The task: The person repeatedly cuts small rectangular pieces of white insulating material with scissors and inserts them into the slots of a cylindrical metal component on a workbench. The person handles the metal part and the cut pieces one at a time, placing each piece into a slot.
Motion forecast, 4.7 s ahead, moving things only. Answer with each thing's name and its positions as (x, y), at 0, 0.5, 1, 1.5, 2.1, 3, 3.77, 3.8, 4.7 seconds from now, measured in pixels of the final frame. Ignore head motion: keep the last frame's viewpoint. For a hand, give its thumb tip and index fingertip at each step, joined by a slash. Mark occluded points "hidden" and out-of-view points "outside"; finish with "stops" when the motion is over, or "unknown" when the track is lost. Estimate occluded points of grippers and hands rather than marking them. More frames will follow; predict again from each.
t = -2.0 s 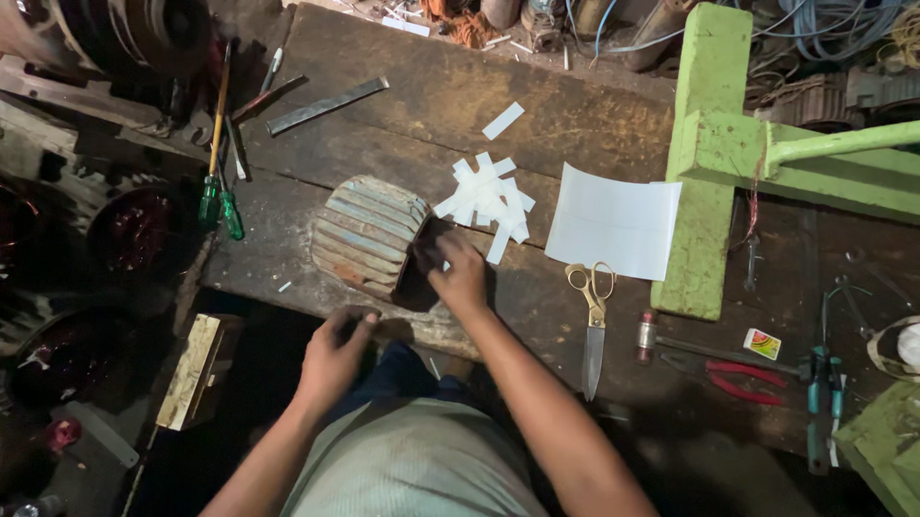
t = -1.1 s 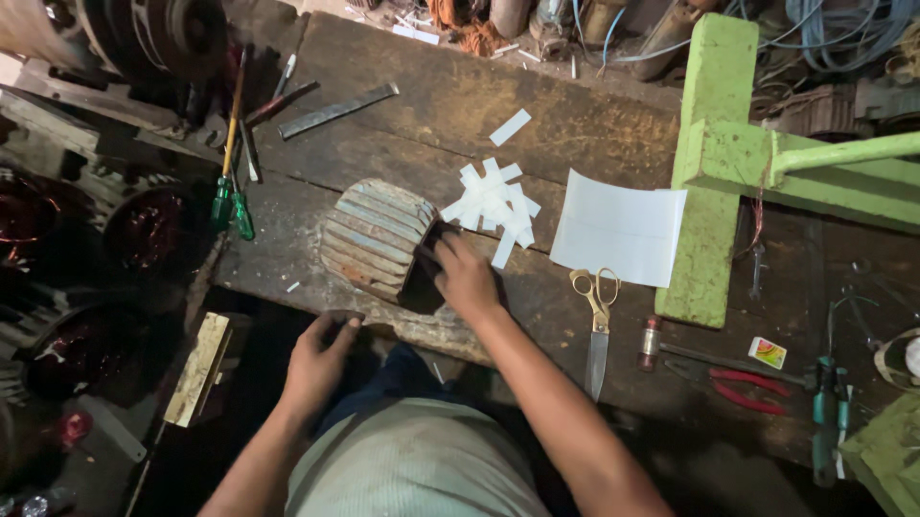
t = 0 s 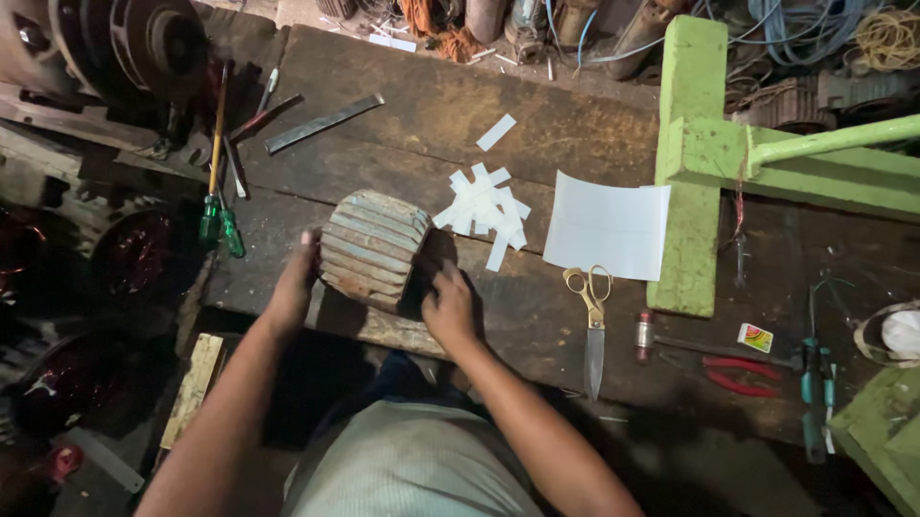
white insulating strip: (497, 253) (495, 256) (470, 357) (484, 352) (495, 342) (502, 345) (507, 375) (511, 377) hidden
left hand: (306, 232)/(338, 225) (307, 232)/(334, 229) (460, 364)/(459, 336) (475, 354)/(475, 340) (491, 338)/(483, 320) (461, 366)/(464, 329) (494, 364)/(488, 350) (495, 365)/(492, 351) (536, 304)/(548, 276)
right hand: (430, 294)/(427, 266) (471, 285)/(488, 258) (490, 357)/(499, 346) (503, 355)/(506, 343) (523, 319)/(528, 312) (533, 340)/(541, 329) (530, 369)/(539, 372) (533, 367)/(544, 371) (562, 317)/(592, 306)

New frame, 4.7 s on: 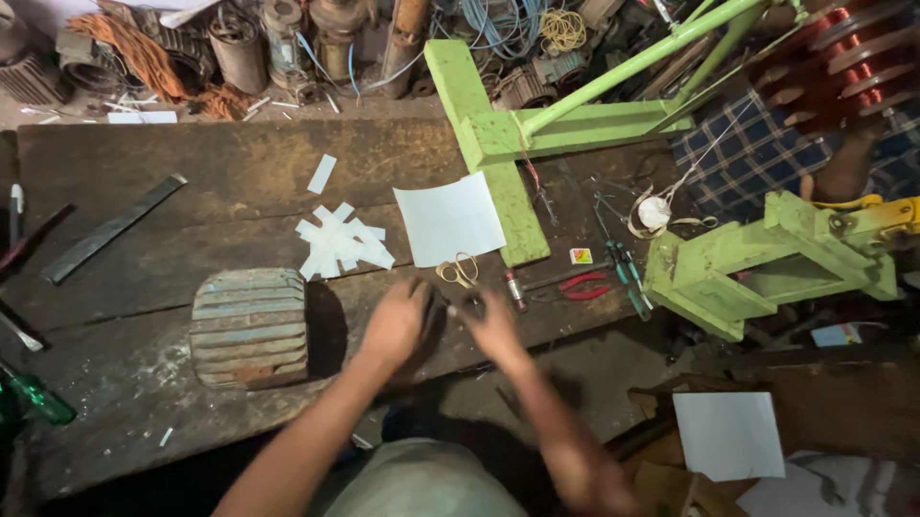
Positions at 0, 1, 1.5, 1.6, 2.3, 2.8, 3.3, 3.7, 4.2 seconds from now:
gold-handled scissors: (471, 290) (452, 323) (466, 325) (472, 322) (463, 303) (441, 327) (467, 298) (477, 299) (477, 299)
white insulating strip: hidden (418, 309) (426, 304) (440, 314) (405, 299) (415, 305) (398, 324) (380, 343) (336, 343)
left hand: (427, 308)/(425, 279) (432, 350)/(436, 316) (432, 342)/(452, 320) (439, 358)/(446, 340) (436, 318)/(439, 303) (423, 346)/(434, 316) (425, 321)/(434, 298) (365, 349)/(361, 341) (281, 381)/(272, 371)
right hand: (450, 310)/(468, 289) (452, 329)/(451, 311) (454, 318)/(449, 315) (450, 322)/(452, 320) (453, 304)/(464, 301) (452, 325)/(449, 304) (459, 306)/(479, 273) (380, 354)/(375, 328) (325, 351)/(323, 338)

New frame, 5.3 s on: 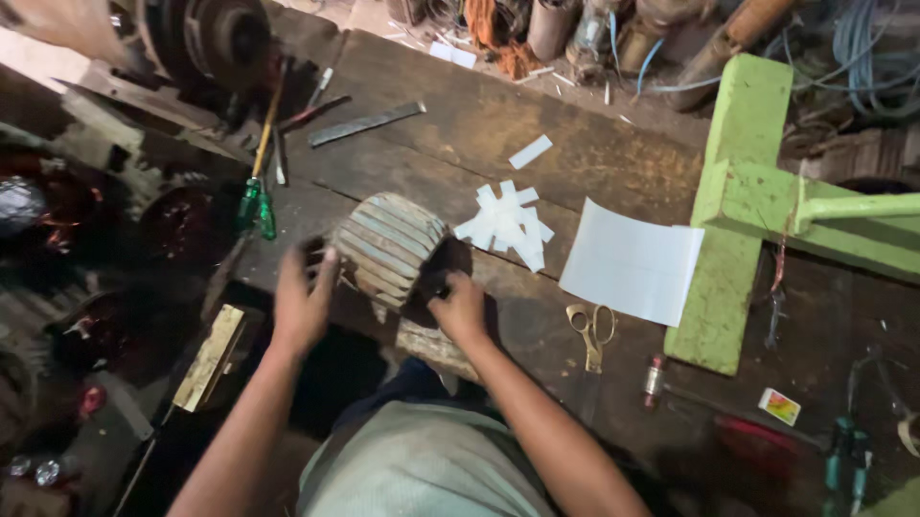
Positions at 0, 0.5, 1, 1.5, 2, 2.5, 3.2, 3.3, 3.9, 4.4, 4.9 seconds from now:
white insulating strip: hidden (467, 296) (472, 327) (438, 334) (436, 311) (434, 292) (424, 287) (423, 286) hidden hidden hidden
left hand: (332, 256)/(317, 240) (395, 293)/(385, 276) (440, 331)/(438, 321) (405, 334)/(409, 326) (352, 349)/(352, 340) (351, 335)/(347, 326) (327, 238)/(348, 248) (328, 239)/(350, 250) stops
right hand: (434, 301)/(443, 278) (462, 304)/(465, 285) (474, 328)/(472, 312) (429, 340)/(432, 318) (427, 295)/(426, 280) (434, 303)/(453, 263) (430, 299)/(429, 276) (432, 302)/(436, 280) (430, 308)/(438, 287) (432, 310)/(436, 300) (424, 310)/(428, 301)

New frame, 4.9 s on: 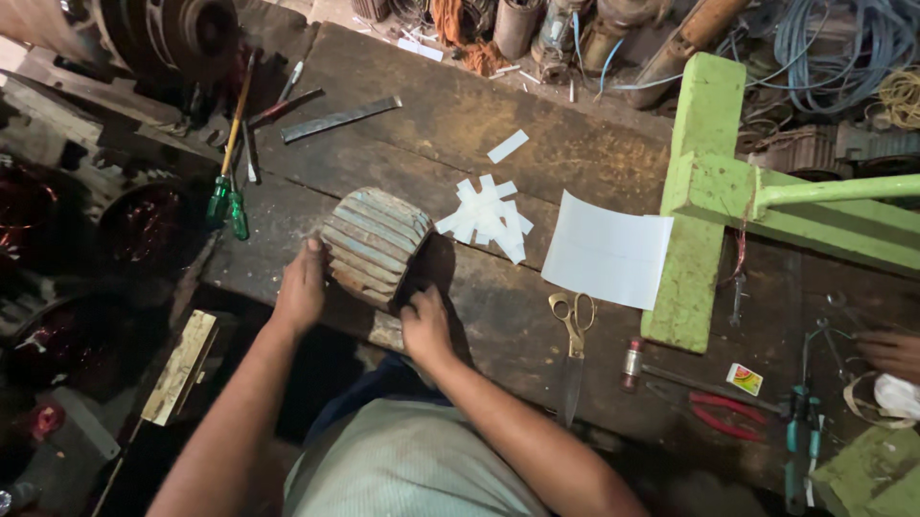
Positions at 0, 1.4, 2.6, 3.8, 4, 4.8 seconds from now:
white insulating strip: hidden (471, 289) (478, 349) (476, 386) (466, 388) (490, 396)
left hand: (312, 236)/(330, 243) (447, 327)/(446, 309) (479, 340)/(480, 320) (458, 383)/(454, 369) (460, 382)/(457, 369) (491, 374)/(495, 363)
right hand: (405, 307)/(408, 298) (464, 337)/(466, 300) (500, 334)/(509, 329) (493, 400)/(502, 389) (466, 402)/(473, 392) (511, 397)/(517, 392)

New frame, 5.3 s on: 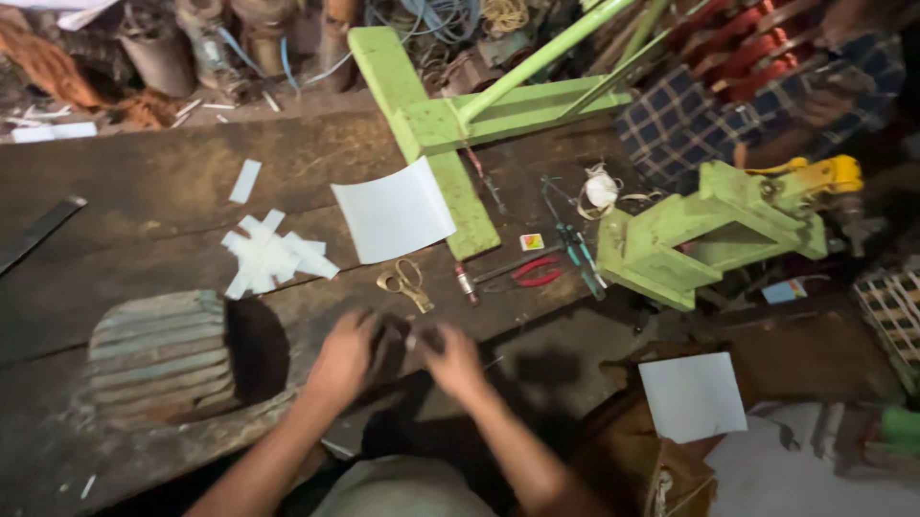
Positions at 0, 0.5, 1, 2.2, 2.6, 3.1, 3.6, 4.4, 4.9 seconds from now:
gold-handled scissors: (423, 303) (397, 312) (399, 323) (417, 306) (396, 324) (411, 300) (415, 308) stops
white insulating strip: (410, 340) (360, 311) (366, 311) (342, 311) (363, 318) (352, 315) (333, 347) (280, 368) (251, 380)
left hand: (377, 342)/(383, 313) (381, 355)/(382, 314) (387, 371)/(383, 323) (382, 327)/(386, 311) (383, 374)/(381, 328) (388, 341)/(399, 322) (312, 350)/(305, 344) (110, 386)/(59, 387) (117, 391)/(73, 406)
right hand: (410, 345)/(432, 324) (404, 322)/(408, 304) (408, 326)/(406, 311) (408, 309)/(418, 298) (401, 328)/(401, 315) (402, 294)/(419, 268) (332, 357)/(323, 333) (257, 389)/(235, 375) (253, 390)/(253, 352)

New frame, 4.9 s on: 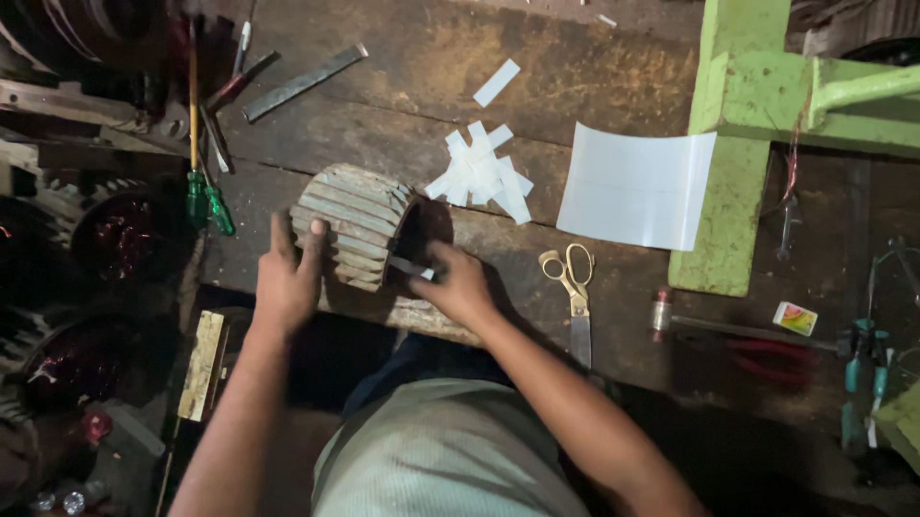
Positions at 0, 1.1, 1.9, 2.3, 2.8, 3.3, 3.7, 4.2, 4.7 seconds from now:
ribbed metal motor housing: (354, 225) (357, 226) (360, 219) (378, 168) (389, 195) (390, 214) (373, 215) stops
white insulating strip: hidden hidden hidden hidden hidden (503, 311) (500, 342) (484, 349) (480, 366)
left hand: (318, 228)/(297, 218) (319, 225)/(291, 214) (290, 214)/(318, 212) (350, 61)/(331, 101) (386, 120)/(365, 129) (383, 137)/(363, 111) (500, 339)/(501, 321) (488, 330)/(472, 318) (483, 350)/(477, 336)
right hand: (410, 277)/(426, 245) (427, 261)/(415, 232) (527, 237)/(530, 214) (511, 274)/(522, 240) (521, 247)/(529, 216) (508, 357)/(505, 337) (525, 333)/(530, 319) (499, 358)/(502, 346) (512, 347)/(518, 338)

